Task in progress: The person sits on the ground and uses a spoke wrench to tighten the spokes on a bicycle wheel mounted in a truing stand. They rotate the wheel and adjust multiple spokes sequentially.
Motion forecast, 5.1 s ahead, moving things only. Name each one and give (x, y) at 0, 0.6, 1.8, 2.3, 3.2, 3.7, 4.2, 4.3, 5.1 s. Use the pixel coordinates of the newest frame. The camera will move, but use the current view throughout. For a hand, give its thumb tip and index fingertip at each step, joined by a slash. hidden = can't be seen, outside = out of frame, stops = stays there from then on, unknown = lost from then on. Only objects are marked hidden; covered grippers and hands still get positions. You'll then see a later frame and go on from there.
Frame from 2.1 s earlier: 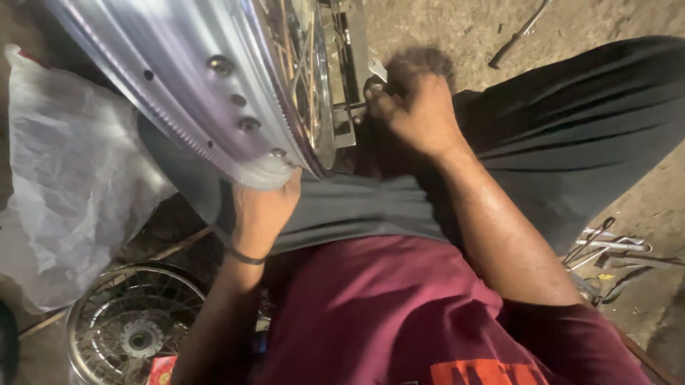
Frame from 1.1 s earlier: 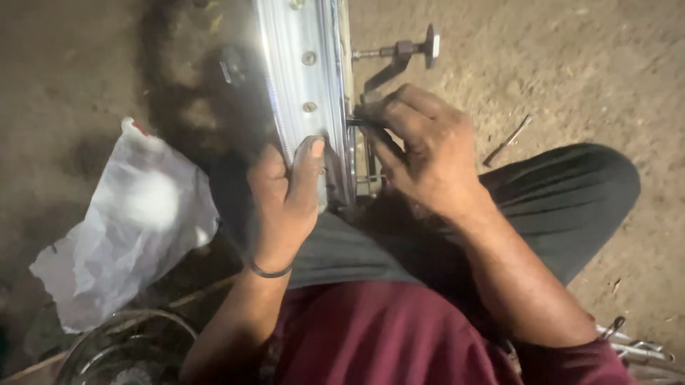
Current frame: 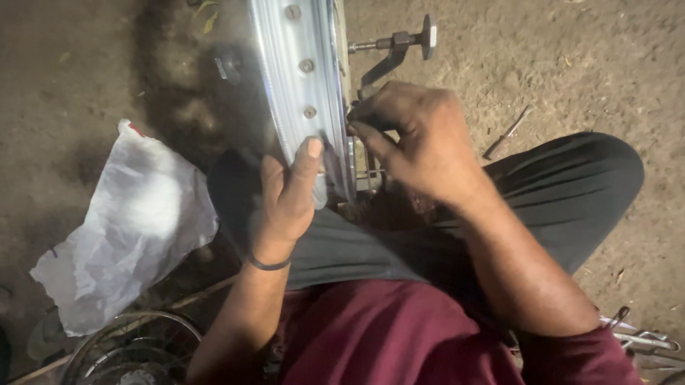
silver spoked wheel: (303, 91) (301, 96) (308, 104) (305, 100) (300, 21) (319, 18) (317, 78) (316, 102) (312, 158)
small metal spoke wrench: (353, 124) (358, 143) (364, 135) (357, 149) (362, 146) (415, 64) (481, 148) (490, 161) (478, 140)
left hand: (314, 146)/(324, 130) (305, 123)/(311, 122) (316, 139)/(326, 131) (308, 135)/(318, 133) (315, 127)/(322, 135) (325, 123)/(299, 98) (304, 27)/outside (321, 77)/(292, 2) (301, 157)/(295, 138)
right hand: (358, 122)/(363, 115) (384, 138)/(386, 155) (364, 140)/(368, 120) (373, 147)/(400, 139) (365, 154)/(388, 135) (423, 84)/(425, 76) (481, 165)/(470, 170) (491, 172)/(478, 178) (472, 155)/(467, 151)

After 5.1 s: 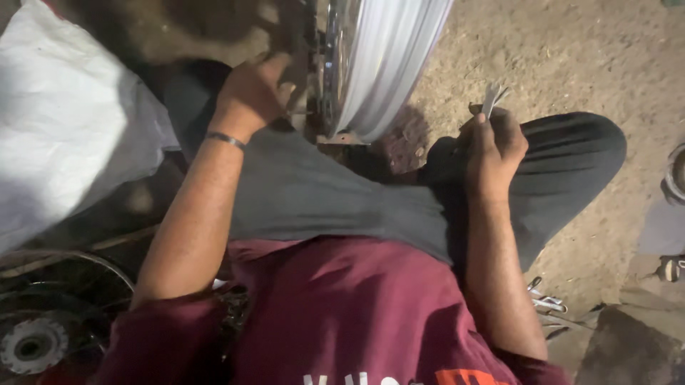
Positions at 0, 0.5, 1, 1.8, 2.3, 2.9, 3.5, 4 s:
small metal spoke wrench: (489, 102) hidden hidden (371, 110) (360, 109) (366, 107) (363, 108) (360, 109)
left hand: (291, 87)/(288, 62) (305, 107)/(299, 94) (314, 113)/(312, 108) (302, 107)/(297, 100) (288, 103)/(295, 88) (294, 106)/(299, 90) stops
right hand: (480, 117)/(474, 113) (423, 92)/(426, 78) (368, 118)/(374, 99) (367, 122)/(375, 109) (363, 123)/(364, 104) (366, 122)/(367, 109) stops

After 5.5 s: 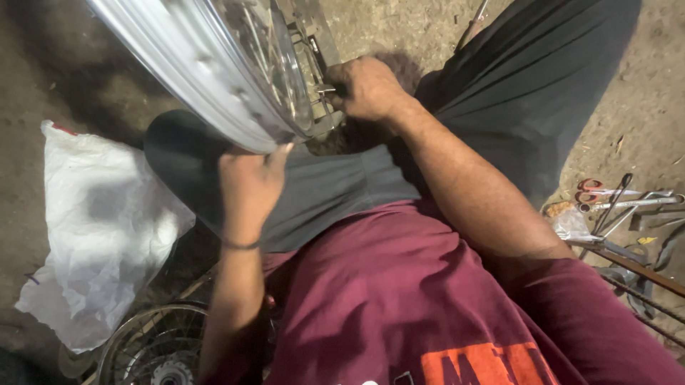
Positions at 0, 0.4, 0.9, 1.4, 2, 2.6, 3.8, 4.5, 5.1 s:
silver spoked wheel: (214, 64) (214, 58) (210, 57) (211, 57) (212, 59) (219, 63) (218, 66) (221, 65) (200, 61)
small metal spoke wrench: (325, 89) (324, 87) (322, 89) (321, 89) (321, 90) (322, 90) (323, 88) (323, 89) (331, 76)
left hand: (286, 144)/(279, 142) (208, 132)/(122, 75) (207, 125)/(119, 70) (207, 114)/(147, 58) (280, 148)/(268, 143) (203, 121)/(175, 94) (280, 143)/(268, 137) (255, 133)/(247, 132) (204, 109)/(174, 97)
right hand: (335, 103)/(329, 85) (334, 103)/(330, 82) (333, 100)/(332, 87) (331, 102)/(330, 86) (330, 100)/(330, 86) (327, 101)/(326, 85) (333, 101)/(328, 83) (328, 99)/(325, 79) (334, 89)/(328, 64)

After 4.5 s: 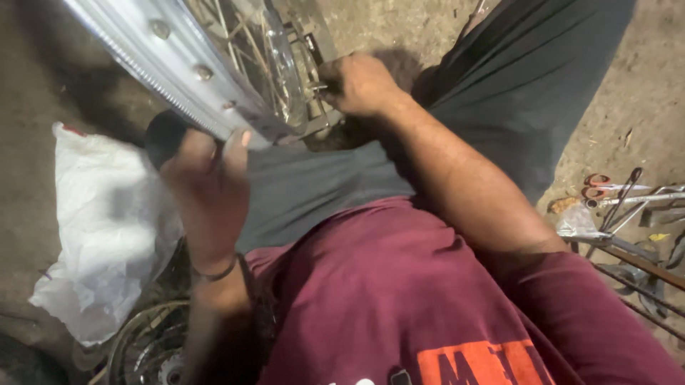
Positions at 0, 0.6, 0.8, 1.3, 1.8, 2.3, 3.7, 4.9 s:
silver spoked wheel: (203, 64) (182, 59) (172, 52) (139, 21) (150, 32) (156, 40) (147, 30) (147, 30)
small metal spoke wrench: (319, 87) (325, 73) (288, 97) (203, 14) (251, 67) (242, 55) (356, 2) (315, 68)
left hand: (243, 131)/(235, 130) (191, 108)/(162, 97) (238, 127)/(217, 105) (204, 88)/(199, 77) (185, 72)/(191, 72) (206, 94)/(203, 86) (237, 112)/(214, 69) (219, 109)/(213, 98)
right hand: (324, 97)/(321, 77) (329, 86)/(321, 61) (312, 100)/(304, 84) (190, 42)/(177, 2) (226, 69)/(244, 59) (249, 72)/(254, 35) (368, 21)/(368, 34) (313, 86)/(318, 70)

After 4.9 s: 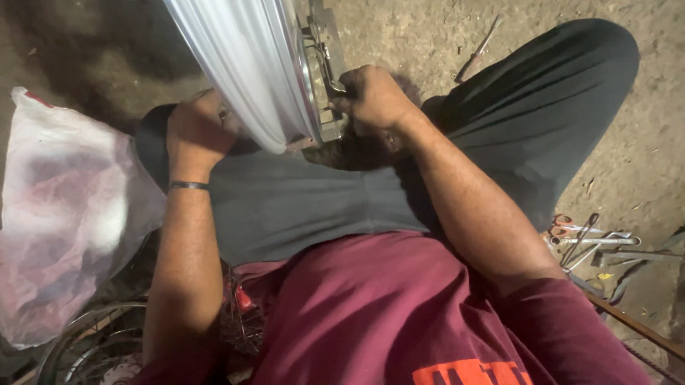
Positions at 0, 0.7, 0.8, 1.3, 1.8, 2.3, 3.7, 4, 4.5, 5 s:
silver spoked wheel: (248, 64) (248, 64) (248, 64) (248, 64) (248, 64) (248, 64) (210, 31) outside outside outside
small metal spoke wrench: (337, 87) (334, 96) (334, 98) (331, 105) stops
left hand: (234, 110)/(230, 98) (275, 114)/(275, 105) (275, 118)/(274, 116) (247, 126)/(247, 113) (244, 138)/(240, 125) (248, 126)/(242, 114) (285, 156)/(283, 145) (248, 138)/(238, 120) (221, 112)/(213, 88) (234, 105)/(248, 109)
right hand: (333, 104)/(339, 89) (356, 102)/(352, 88) (352, 104)/(354, 88) (338, 117)/(338, 103) (338, 119)/(336, 104) (336, 118)/(330, 95) (335, 116)/(333, 102) stops

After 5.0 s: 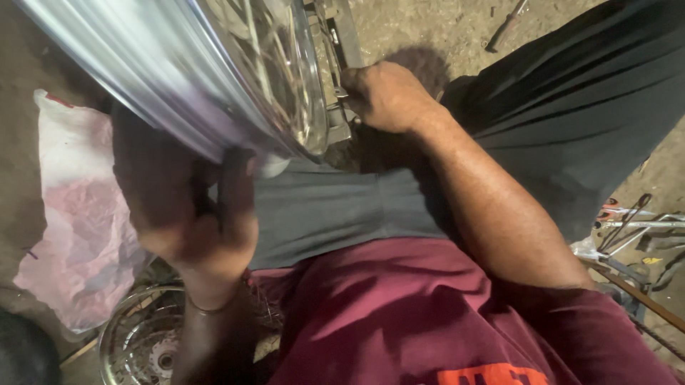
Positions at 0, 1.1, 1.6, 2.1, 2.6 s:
silver spoked wheel: (198, 75) (197, 62) (203, 47) outside outside
small metal spoke wrench: (341, 93) hidden (314, 109) (306, 57) hidden
left hand: (230, 137)/(245, 142) (277, 176)/(257, 154) (273, 142)/(249, 110) (255, 109)/(241, 87) (269, 114)/(258, 91)
right hand: (348, 101)/(346, 87) (375, 88)/(366, 69) (344, 124)/(334, 99) (323, 82)/(305, 50) (314, 92)/(295, 50)

